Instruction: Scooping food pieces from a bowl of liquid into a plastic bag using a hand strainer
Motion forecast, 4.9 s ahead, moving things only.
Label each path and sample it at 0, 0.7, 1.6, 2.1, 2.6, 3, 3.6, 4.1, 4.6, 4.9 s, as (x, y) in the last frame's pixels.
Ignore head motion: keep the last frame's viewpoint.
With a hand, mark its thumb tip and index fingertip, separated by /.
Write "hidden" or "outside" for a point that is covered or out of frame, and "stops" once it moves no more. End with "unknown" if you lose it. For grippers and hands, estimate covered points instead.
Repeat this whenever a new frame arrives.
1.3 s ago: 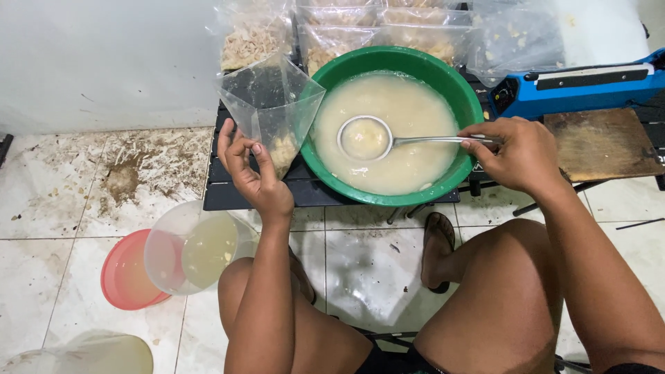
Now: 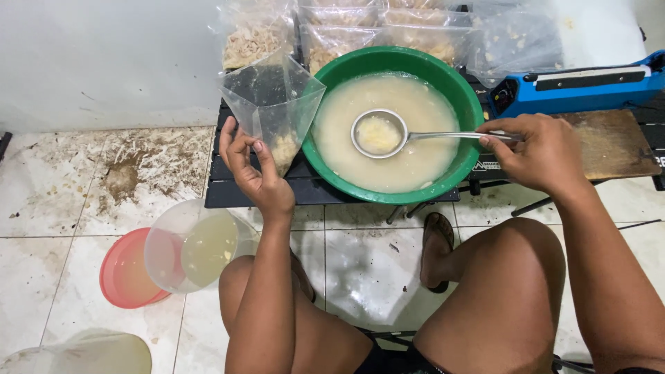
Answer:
metal hand strainer: (406, 135) (402, 137) (403, 139) (403, 136) (400, 137) (398, 137) (398, 134) (410, 109) (425, 83) (409, 103)
right hand: (483, 139)/(482, 129) (478, 141)/(477, 130) (478, 141)/(479, 131) (476, 137)/(476, 127) (473, 140)/(471, 130) (471, 140)/(470, 131) (470, 135)/(470, 127) (496, 117)/(494, 106) (509, 106)/(508, 95) (482, 127)/(482, 115)

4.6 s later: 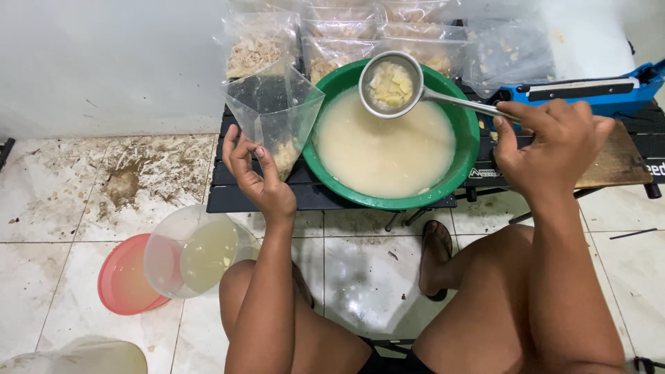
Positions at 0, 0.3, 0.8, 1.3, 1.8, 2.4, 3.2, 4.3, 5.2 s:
metal hand strainer: (422, 92) (407, 111) (395, 134) (395, 135) (396, 139) (392, 144) (418, 91) (422, 95) (419, 104)
open clear plastic bag with a little food: (272, 116) (275, 117) (275, 117) (277, 117) (276, 117) (276, 117) (277, 117) (285, 116) (286, 121)
left hand: (258, 150)/(263, 148) (261, 150)/(266, 148) (257, 148)/(261, 148) (259, 147)/(261, 148) (263, 148)/(267, 148) (263, 148)/(267, 148) (265, 149)/(269, 149) (291, 159)/(284, 150) (409, 299)/(398, 280)
right hand: (502, 115)/(501, 105) (477, 135)/(477, 124) (460, 149)/(457, 139) (460, 152)/(456, 142) (459, 148)/(459, 144) (456, 152)/(454, 148) (488, 128)/(489, 116) (486, 143)/(488, 130) (481, 146)/(483, 134)

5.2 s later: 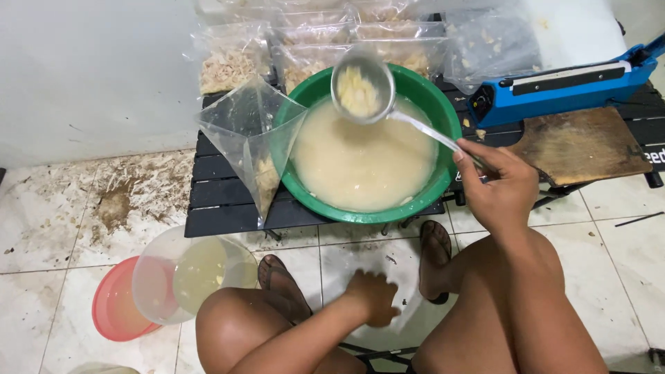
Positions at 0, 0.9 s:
left hand: (402, 313)/(390, 293) (200, 170)/(196, 155)

